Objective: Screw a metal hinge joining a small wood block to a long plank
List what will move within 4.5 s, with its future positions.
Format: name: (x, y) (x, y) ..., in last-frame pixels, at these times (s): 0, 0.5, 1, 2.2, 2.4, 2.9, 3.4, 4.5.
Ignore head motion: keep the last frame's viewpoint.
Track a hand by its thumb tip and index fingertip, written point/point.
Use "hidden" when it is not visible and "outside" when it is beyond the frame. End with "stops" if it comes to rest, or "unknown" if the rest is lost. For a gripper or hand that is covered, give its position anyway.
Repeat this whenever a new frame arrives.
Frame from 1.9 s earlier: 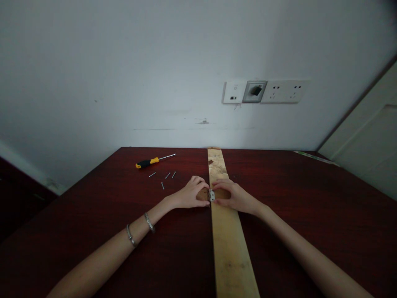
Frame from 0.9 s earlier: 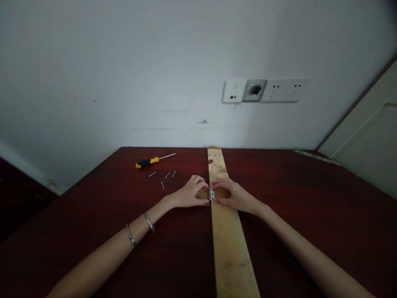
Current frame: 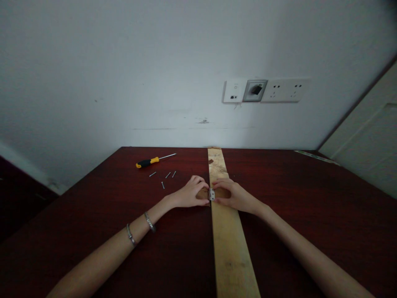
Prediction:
silver screw: (153, 174) (153, 174) (153, 174) (153, 174) (153, 174) (153, 174) (153, 176) (170, 158)
left hand: (209, 205)/(210, 192) (209, 204)/(210, 191) (209, 205)/(211, 191) (161, 152)/(162, 148) (152, 149)/(153, 145) (150, 167)/(152, 168) (151, 177)/(151, 178) (168, 159)/(169, 161)
right hand: (217, 200)/(212, 190) (216, 200)/(212, 190) (217, 200)/(212, 189) (243, 170)/(239, 167) (243, 175)/(243, 170) (243, 178)/(243, 172) (242, 179)/(243, 172) (243, 174)/(243, 169)

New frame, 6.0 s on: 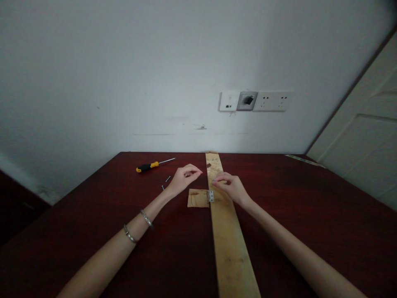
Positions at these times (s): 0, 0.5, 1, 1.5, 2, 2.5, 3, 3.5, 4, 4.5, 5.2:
silver screw: (213, 182) (212, 190) stops
left hand: (200, 174)/(202, 175) (192, 166)/(194, 168) (191, 167)/(193, 169) (190, 167)/(193, 169) (190, 167)/(192, 169) (190, 167)/(192, 169) (190, 167)/(192, 169) (189, 165)/(190, 167) (166, 158)/(168, 159) (161, 190)/(160, 193) (163, 191)/(163, 191)
right hand: (213, 182)/(214, 184) (212, 188)/(212, 189) (212, 189)/(212, 190) (212, 190)/(212, 191) (212, 191)/(213, 192) (212, 191)/(213, 193) (212, 191)/(213, 192) (215, 187)/(213, 184) (217, 185)/(213, 186) (215, 188)/(213, 189) (216, 189)/(213, 190)

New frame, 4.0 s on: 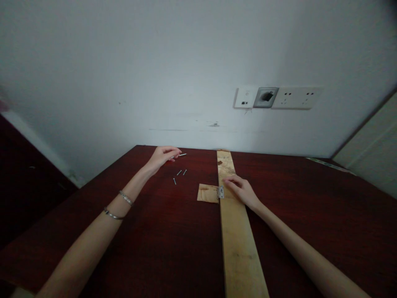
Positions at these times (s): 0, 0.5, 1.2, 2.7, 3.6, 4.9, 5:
silver screw: (174, 181) (174, 181) (174, 183) (222, 172) (226, 187) (222, 192) (222, 192)
left hand: (179, 152)/(181, 153) (173, 182)/(171, 185) (174, 183)/(174, 183) (222, 172)/(222, 175) (205, 163)/(204, 169) stops
right hand: (227, 182)/(223, 183) (225, 185)/(223, 186) (226, 186)/(222, 186) (223, 174)/(221, 173) (225, 188)/(225, 189) (224, 196)/(221, 196) (224, 196)/(221, 196)

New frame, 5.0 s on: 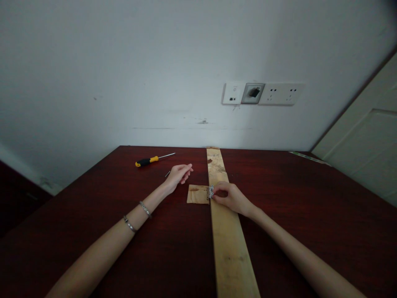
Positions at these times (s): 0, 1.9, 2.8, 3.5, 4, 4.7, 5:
silver screw: (167, 174) (168, 173) (189, 162) (209, 174) (212, 178) (221, 177) (221, 176)
left hand: (192, 165)/(192, 172) (168, 176)/(166, 177) (188, 165)/(187, 167) (209, 177)/(208, 179) (214, 182)/(212, 184) (199, 210)/(207, 182) (198, 206)/(209, 184)
right hand: (214, 197)/(212, 197) (219, 190)/(221, 191) (220, 180)/(217, 179) (215, 179)/(212, 177) (214, 180)/(213, 180) (221, 175)/(221, 176) (222, 175)/(222, 176)

